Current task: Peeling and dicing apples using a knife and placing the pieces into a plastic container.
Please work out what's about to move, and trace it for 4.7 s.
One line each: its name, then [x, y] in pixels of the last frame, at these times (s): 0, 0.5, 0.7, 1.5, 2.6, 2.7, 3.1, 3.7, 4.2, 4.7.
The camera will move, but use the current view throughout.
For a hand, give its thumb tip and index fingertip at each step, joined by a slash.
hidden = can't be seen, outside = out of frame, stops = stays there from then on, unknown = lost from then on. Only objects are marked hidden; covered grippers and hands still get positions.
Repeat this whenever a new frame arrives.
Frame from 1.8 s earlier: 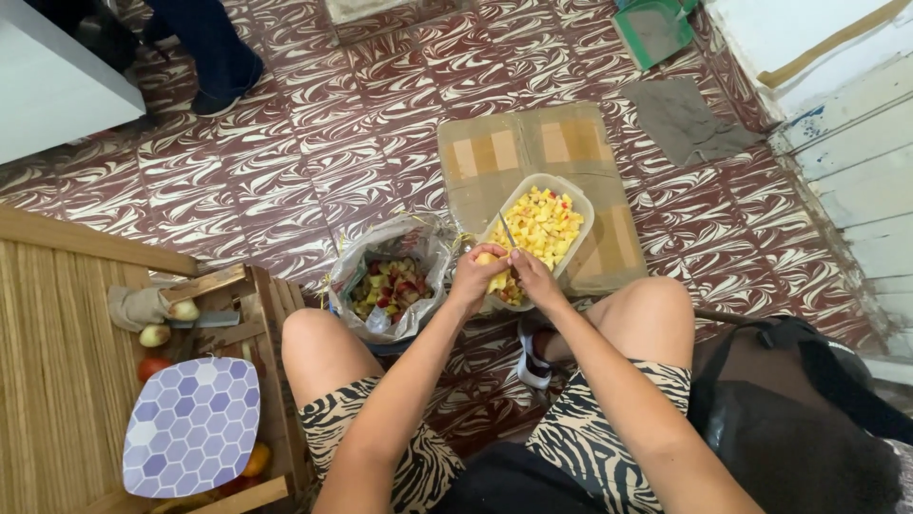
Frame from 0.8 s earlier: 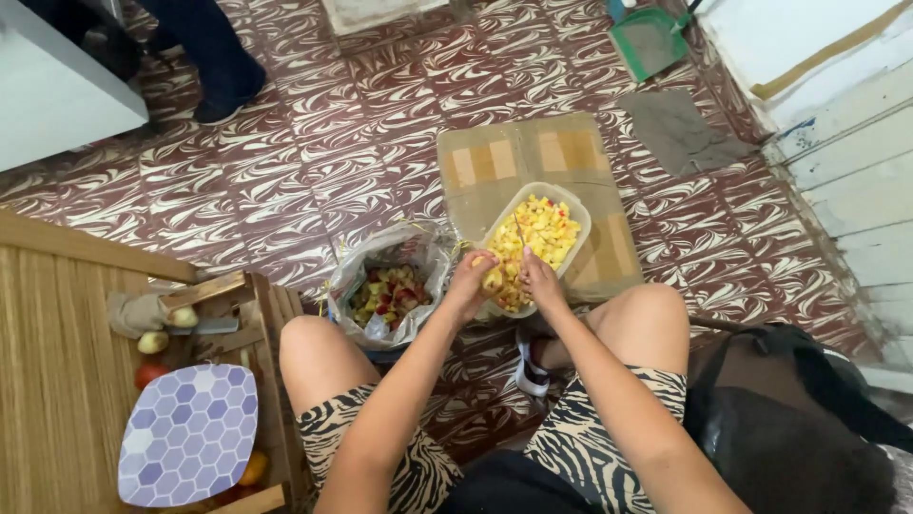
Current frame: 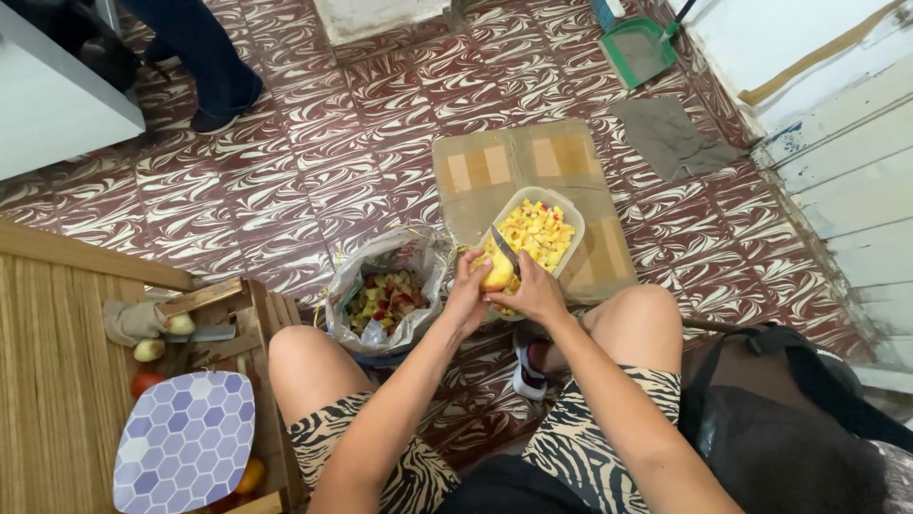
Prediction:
small kitchen knife: [505, 248] [495, 251] [493, 252] [509, 256] hidden hidden [554, 212] [523, 229] [515, 259] [512, 266]
peeled yellow fruit piece: [495, 271] [496, 270] [494, 266] [498, 251] [501, 245] [494, 243] [503, 241] [511, 242] [502, 250] [505, 251]
left hand: [490, 261]/[485, 254] [518, 277]/[495, 242] [516, 274]/[492, 238] [524, 251]/[508, 230] [482, 230]/[500, 221] [474, 228]/[492, 221] [523, 242]/[509, 219] [514, 236]/[509, 228] [480, 230]/[498, 226] [488, 230]/[508, 230]
right hand: [481, 298]/[516, 259] [485, 298]/[495, 257] [486, 292]/[497, 261] [511, 270]/[516, 282] [501, 263]/[512, 289] [500, 270]/[518, 289] [532, 232]/[535, 236] [520, 249]/[527, 234] [526, 288]/[525, 279] [519, 290]/[519, 286]

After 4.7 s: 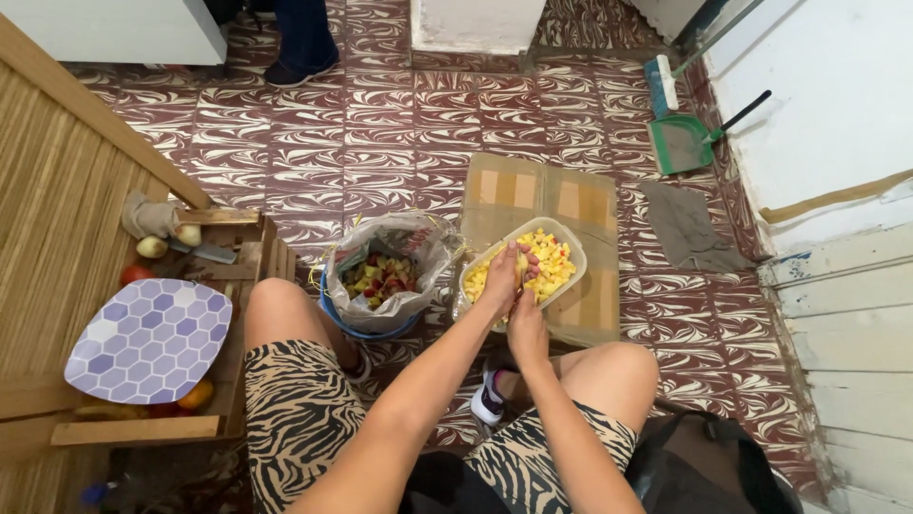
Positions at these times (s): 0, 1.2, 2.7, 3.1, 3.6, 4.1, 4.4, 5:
small kitchen knife: [519, 280] [532, 286] [544, 288] [555, 286] [569, 260] [549, 255] [544, 259] [544, 268]
left hand: [508, 240]/[526, 247] [522, 240]/[528, 256] [537, 250]/[545, 267] [549, 252]/[553, 260] [515, 299]/[505, 277] [528, 249]/[534, 241] [529, 252]/[542, 235] [556, 249]/[546, 249]
right hand: [518, 303]/[520, 300] [548, 308]/[536, 292] [563, 299]/[557, 288] [570, 298]/[564, 290] [573, 283]/[568, 282] [526, 266]/[541, 281] [522, 271]/[538, 278] [533, 271]/[538, 279]

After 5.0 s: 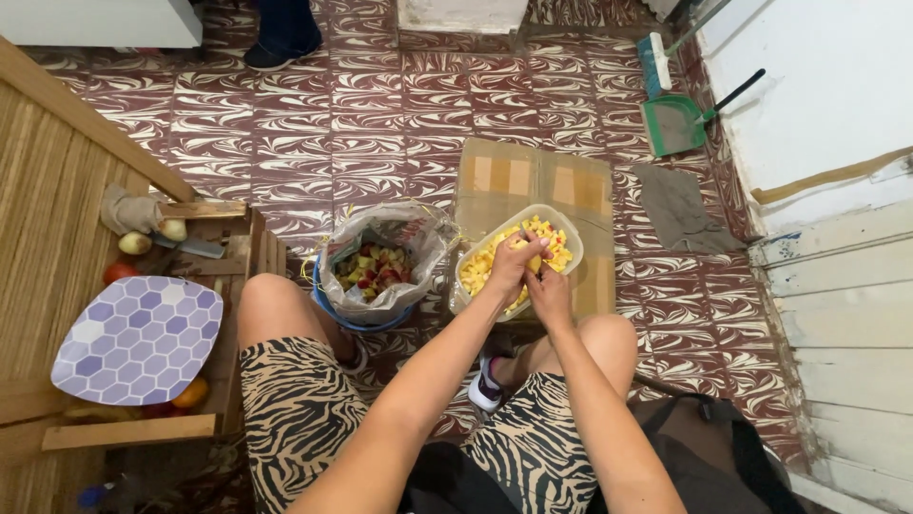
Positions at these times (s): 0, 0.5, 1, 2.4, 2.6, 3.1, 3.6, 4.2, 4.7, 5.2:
small kitchen knife: [536, 260] hidden hidden [526, 259] [557, 245] [535, 244] [546, 240] [527, 255] [526, 258] [532, 264]
peeled yellow fruit piece: [532, 257] [530, 245] [507, 254] [503, 245] [518, 242] [515, 256] [504, 253] [509, 247] [519, 249] [525, 243]
left hand: [549, 241]/[539, 241] [539, 232]/[534, 222] [516, 220]/[528, 233] [497, 226]/[508, 221] [525, 245]/[522, 223] [524, 256]/[521, 242] [509, 247]/[513, 244] [495, 230]/[507, 227] [513, 235]/[518, 225] [513, 227]/[526, 225]
right hand: [526, 263]/[530, 270] [526, 254]/[527, 279] [512, 261]/[518, 256] [519, 265]/[528, 288] [525, 257]/[539, 245] [526, 259]/[528, 248] [531, 256]/[536, 254] [533, 282]/[532, 274] [530, 292]/[530, 282] [533, 285]/[534, 273]

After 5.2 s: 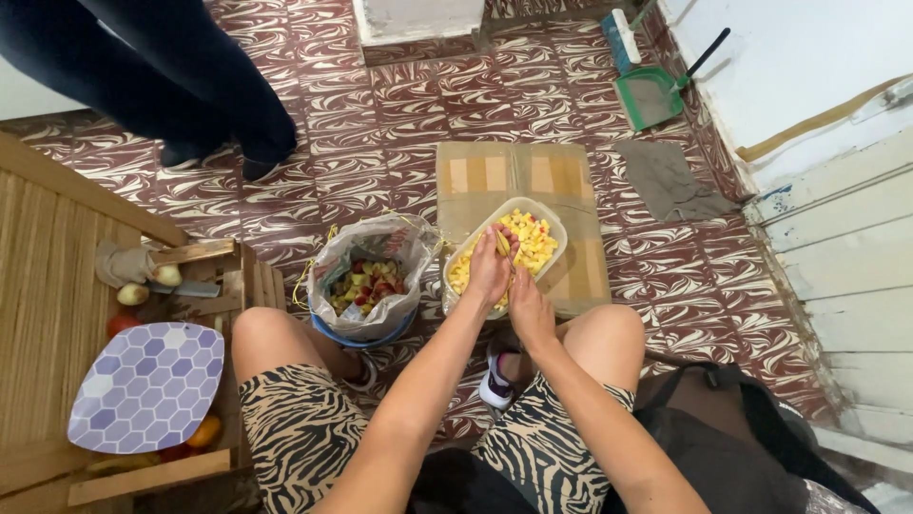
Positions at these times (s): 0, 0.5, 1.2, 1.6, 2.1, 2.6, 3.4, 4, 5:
small kitchen knife: [511, 263] [506, 267] [525, 277] [530, 277] [533, 276] [536, 272] [524, 255] [519, 250] [500, 251]
left hand: [488, 229]/[501, 225] [498, 235]/[499, 230] [519, 249]/[519, 249] [515, 236]/[522, 252] [512, 235]/[519, 250] [518, 237]/[522, 245] [497, 268]/[483, 256] [495, 253]/[501, 258] [509, 259]/[517, 245]
right hand: [514, 283]/[515, 272] [509, 289]/[511, 277] [536, 292]/[523, 283] [546, 295]/[531, 285] [549, 295]/[536, 282] [557, 290]/[545, 279] [521, 274]/[524, 278] [497, 269]/[519, 277] [507, 257]/[519, 290]

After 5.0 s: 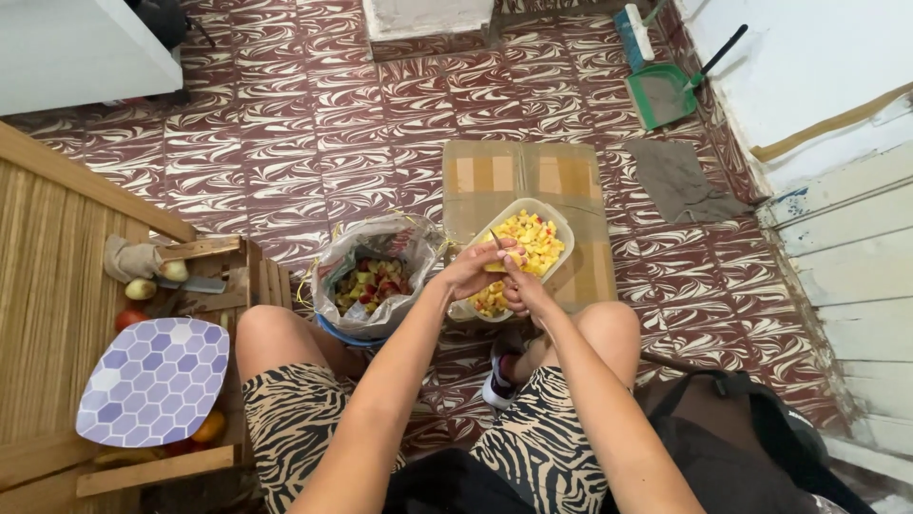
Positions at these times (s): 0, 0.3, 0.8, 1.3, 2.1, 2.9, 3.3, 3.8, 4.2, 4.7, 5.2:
small kitchen knife: [499, 246] [501, 241] [520, 241] [514, 233] [514, 233] [500, 235] [523, 227] [522, 222] [506, 234] [507, 247] [495, 236]
peeled yellow fruit piece: [498, 263] [494, 253] [489, 252] [501, 261] [496, 266] [495, 257] [500, 242] [496, 251] [504, 246] [496, 246] [483, 244]
left hand: [508, 254]/[517, 240] [502, 258]/[513, 235] [501, 254]/[499, 240] [517, 247]/[514, 241] [507, 245]/[507, 243] [507, 236]/[502, 238] [496, 234]/[501, 229] [495, 242]/[495, 240] [499, 238]/[499, 231] [509, 244]/[496, 233] [498, 233]/[489, 231]
right hand: [507, 252]/[519, 284] [506, 247]/[516, 283] [515, 243]/[515, 267] [515, 241]/[514, 253] [507, 247]/[520, 257] [505, 243]/[507, 267] [514, 233]/[511, 249] [512, 235]/[514, 249] [492, 256]/[514, 262] [501, 251]/[517, 262] [502, 240]/[512, 272]

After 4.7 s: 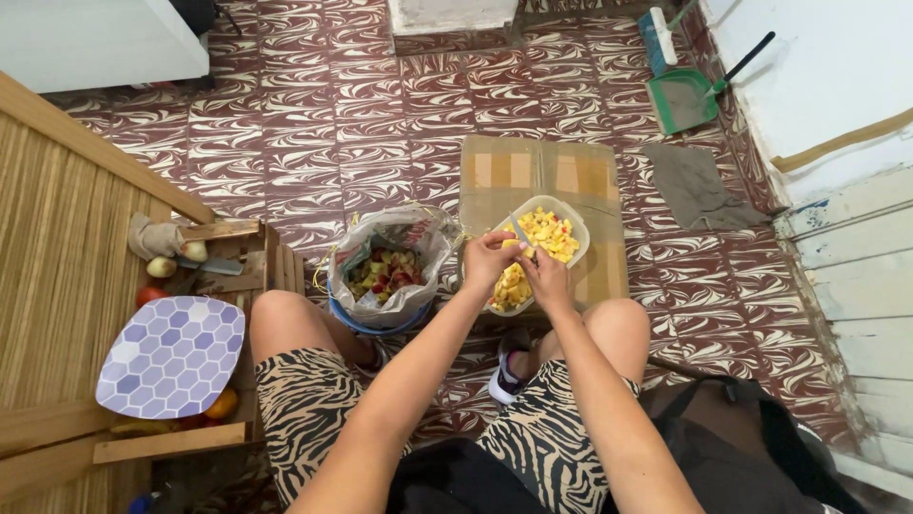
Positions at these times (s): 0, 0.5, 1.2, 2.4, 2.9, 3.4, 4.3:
small kitchen knife: [522, 248] [510, 237] [547, 229] hidden hidden hidden [464, 239]
peeled yellow fruit piece: [511, 247] [498, 244] [412, 243] hidden hidden hidden hidden
purple hexagon-patterned plate: [170, 357] [170, 357] [170, 357] [183, 343] [165, 302] [224, 295] [224, 295]
left hand: [524, 245]/[512, 234] [513, 234]/[504, 231] [427, 239]/[422, 235] [191, 383]/[188, 382] [197, 311]/[178, 319] [226, 341]/[205, 336] [206, 342]/[166, 335]
right hand: [516, 252]/[531, 263] [518, 241]/[526, 273] [540, 241]/[540, 245] unknown

